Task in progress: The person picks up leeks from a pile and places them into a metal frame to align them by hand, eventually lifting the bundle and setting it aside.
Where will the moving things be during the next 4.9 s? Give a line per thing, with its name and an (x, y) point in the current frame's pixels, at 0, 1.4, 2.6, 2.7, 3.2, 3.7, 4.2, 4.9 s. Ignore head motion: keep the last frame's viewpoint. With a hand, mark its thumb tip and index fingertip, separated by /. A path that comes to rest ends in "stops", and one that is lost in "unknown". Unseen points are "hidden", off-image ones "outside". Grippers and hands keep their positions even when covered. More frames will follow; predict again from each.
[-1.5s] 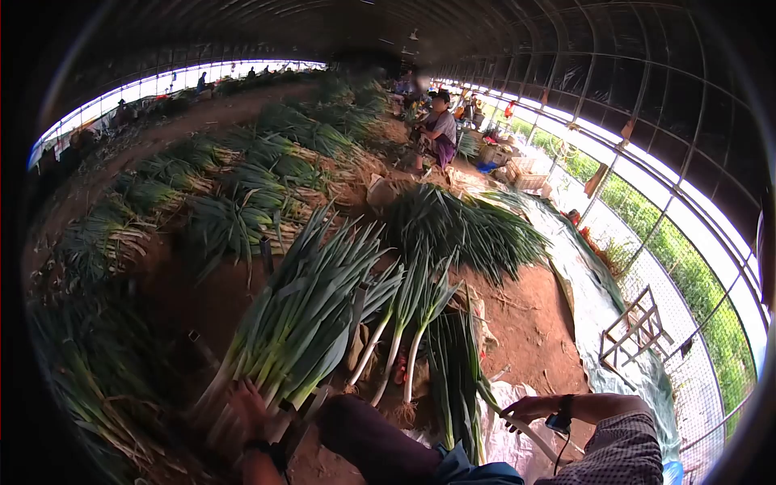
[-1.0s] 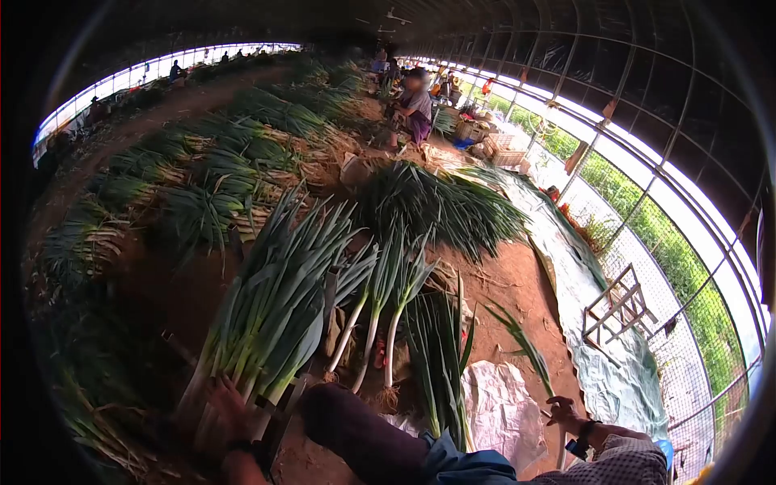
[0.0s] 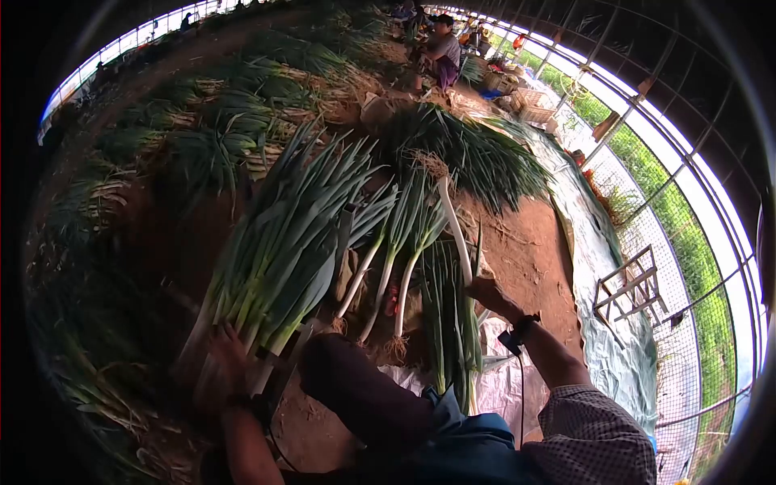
leek with white stalk and bushy roots: (469, 281) (221, 274) (221, 283) (222, 284) (221, 284) (213, 297) (213, 299) (211, 306)
left hand: (227, 331)/(221, 321) (224, 327)/(212, 321) (229, 327)/(215, 322) (226, 327)/(214, 324) (195, 378)/(197, 382) (202, 404)/(192, 402) (201, 399)/(193, 386) (199, 407)/(193, 402)
right hand: (464, 290)/(468, 288) (212, 280)/(209, 271) (220, 285)/(225, 278) (223, 288)/(226, 280) (223, 291)/(230, 281) (226, 294)/(231, 281) (221, 294)/(224, 277) (220, 289)/(221, 280)

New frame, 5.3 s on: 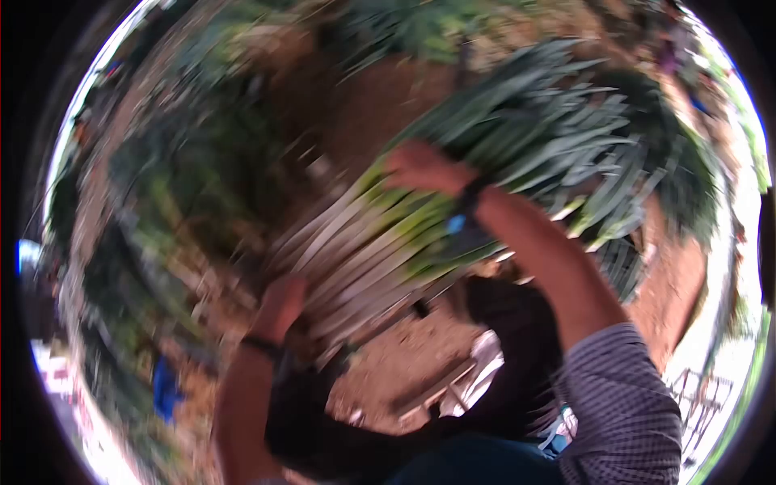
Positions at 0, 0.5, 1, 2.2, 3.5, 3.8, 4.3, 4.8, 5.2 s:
leek with white stalk and bushy roots: (370, 182) (373, 179) (384, 168) (364, 184) (364, 184) (364, 184) (364, 184) (364, 184) hidden
leek with long white stalk: hidden hidden hidden (560, 383) (587, 363) (611, 361) (677, 293) (662, 144) (584, 212)
left hand: (300, 289)/(302, 288) (342, 224)/(338, 210) (366, 221)/(357, 205) (345, 211)/(337, 198) (345, 213)/(337, 199) (335, 213)/(331, 196) (369, 227)/(358, 216) (372, 227)/(356, 213) (367, 228)/(351, 214)
right hand: (389, 188)/(399, 178) (388, 191)/(393, 179) (415, 168)/(420, 161) (531, 397)/(547, 394) (563, 375)/(564, 385) (599, 377)/(605, 366) (672, 294)/(676, 287) (646, 181)/(647, 159) (610, 235)/(604, 217)

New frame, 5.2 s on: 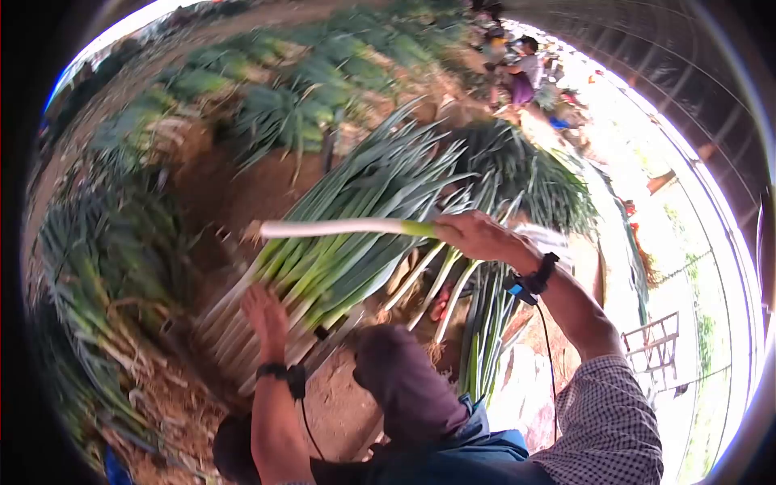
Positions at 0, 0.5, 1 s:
leek with long white stalk: (418, 228) (373, 211) (267, 245)
left hand: (270, 291)/(256, 282) (276, 299)/(272, 297) (268, 291)/(252, 282)
right hand: (441, 235)/(436, 227) (395, 212)/(383, 199) (287, 228)/(280, 228)

